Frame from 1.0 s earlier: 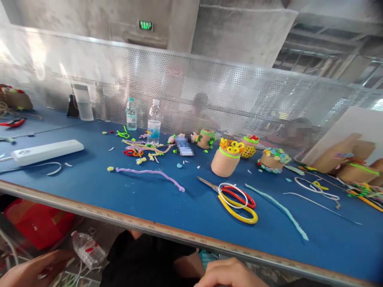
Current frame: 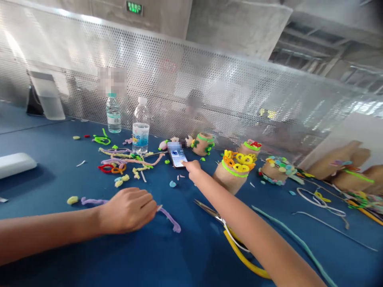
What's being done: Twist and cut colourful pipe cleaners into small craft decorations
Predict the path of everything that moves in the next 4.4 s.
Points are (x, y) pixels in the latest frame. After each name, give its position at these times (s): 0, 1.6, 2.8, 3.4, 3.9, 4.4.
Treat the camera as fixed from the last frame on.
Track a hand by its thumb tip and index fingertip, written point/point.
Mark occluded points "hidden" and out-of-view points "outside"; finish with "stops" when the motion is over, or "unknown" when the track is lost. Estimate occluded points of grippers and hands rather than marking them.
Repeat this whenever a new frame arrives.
smartphone: (177, 155) hidden (187, 151) (194, 149) (187, 159) (186, 159)
small pink plush toy: (164, 145) (170, 145) (168, 144) (177, 139) (175, 153) (176, 151)
left hand: (157, 209)/(149, 213) (171, 140)/(174, 141) (166, 128)/(168, 136) (174, 147)/(176, 143) (176, 161)/(179, 152) (169, 151)/(173, 149)

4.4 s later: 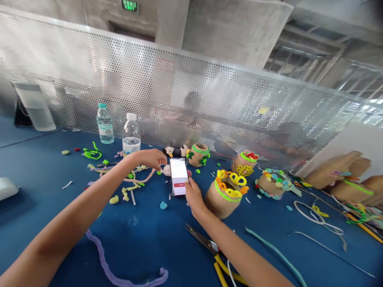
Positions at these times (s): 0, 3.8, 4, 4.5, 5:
purple pipe cleaner: (114, 279) hidden (142, 218) (192, 198) (183, 140)
left hand: (161, 169)/(166, 165) (180, 186)/(184, 188) (192, 259)/(193, 260) (182, 209)/(178, 214) (171, 130)/(178, 140)

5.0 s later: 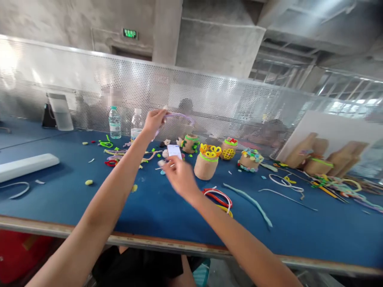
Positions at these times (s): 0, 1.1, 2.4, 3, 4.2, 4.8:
purple pipe cleaner: (174, 115) (183, 135) (190, 161) (181, 166) (145, 155) (177, 161)
light teal pipe cleaner: (253, 201) (253, 201) (253, 201) (253, 201) (195, 185) (174, 196)
left hand: (166, 109)/(170, 115) (173, 133)/(174, 133) (182, 166)/(184, 158) (177, 162)/(180, 163) (178, 158)/(183, 155) (181, 162)/(186, 159)
right hand: (163, 161)/(166, 160) (190, 138)/(184, 135) (199, 160)/(196, 153) (195, 167)/(186, 161) (198, 158)/(201, 154) (191, 161)/(190, 162)

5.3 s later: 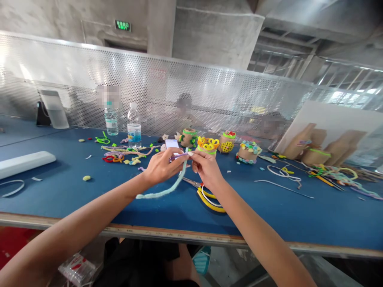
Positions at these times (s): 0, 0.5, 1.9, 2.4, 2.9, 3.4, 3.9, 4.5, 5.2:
purple pipe cleaner: (178, 156) (145, 168) (155, 135) (161, 140) (177, 153) (182, 164) (147, 154) (145, 164) (146, 163)
light teal pipe cleaner: (169, 190) (158, 138) (128, 110) (139, 116) (160, 126) (175, 146) (181, 150) (173, 136) (180, 139)
left hand: (183, 163)/(187, 156) (183, 152)/(182, 155) (156, 132)/(158, 133) (161, 135)/(162, 136) (176, 151)/(177, 151) (177, 160)/(181, 162) (179, 161)/(181, 161) (174, 160)/(173, 158) (177, 161)/(181, 158)

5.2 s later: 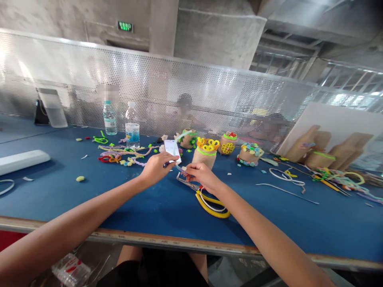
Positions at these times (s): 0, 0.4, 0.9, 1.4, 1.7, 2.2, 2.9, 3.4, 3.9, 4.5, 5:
purple pipe cleaner: (142, 164) (142, 163) (176, 166) (183, 161) (182, 160) (180, 160) (180, 158) (164, 146) (154, 146) (141, 165) (147, 169)
light teal pipe cleaner: (178, 140) (183, 143) (182, 168) (145, 145) (142, 142) (140, 146) (152, 146) (158, 146) (166, 135) (148, 160) (139, 190)
left hand: (175, 162)/(179, 159) (174, 166)/(182, 161) (173, 164)/(174, 165) (175, 159)/(177, 162) (175, 160)/(178, 158) (172, 157)/(179, 154) (166, 161)/(172, 156) (142, 144)/(147, 136) (130, 125)/(129, 113) (124, 130)/(130, 123) (140, 134)/(149, 135)
right hand: (181, 169)/(184, 173) (183, 174)/(185, 175) (187, 167)/(187, 170) (200, 152)/(195, 159) (195, 160)/(192, 171) (191, 174)/(191, 175) (191, 162)/(191, 167) (198, 155)/(200, 159) (193, 158)/(195, 164) (183, 173)/(186, 174) (178, 188)/(187, 188)

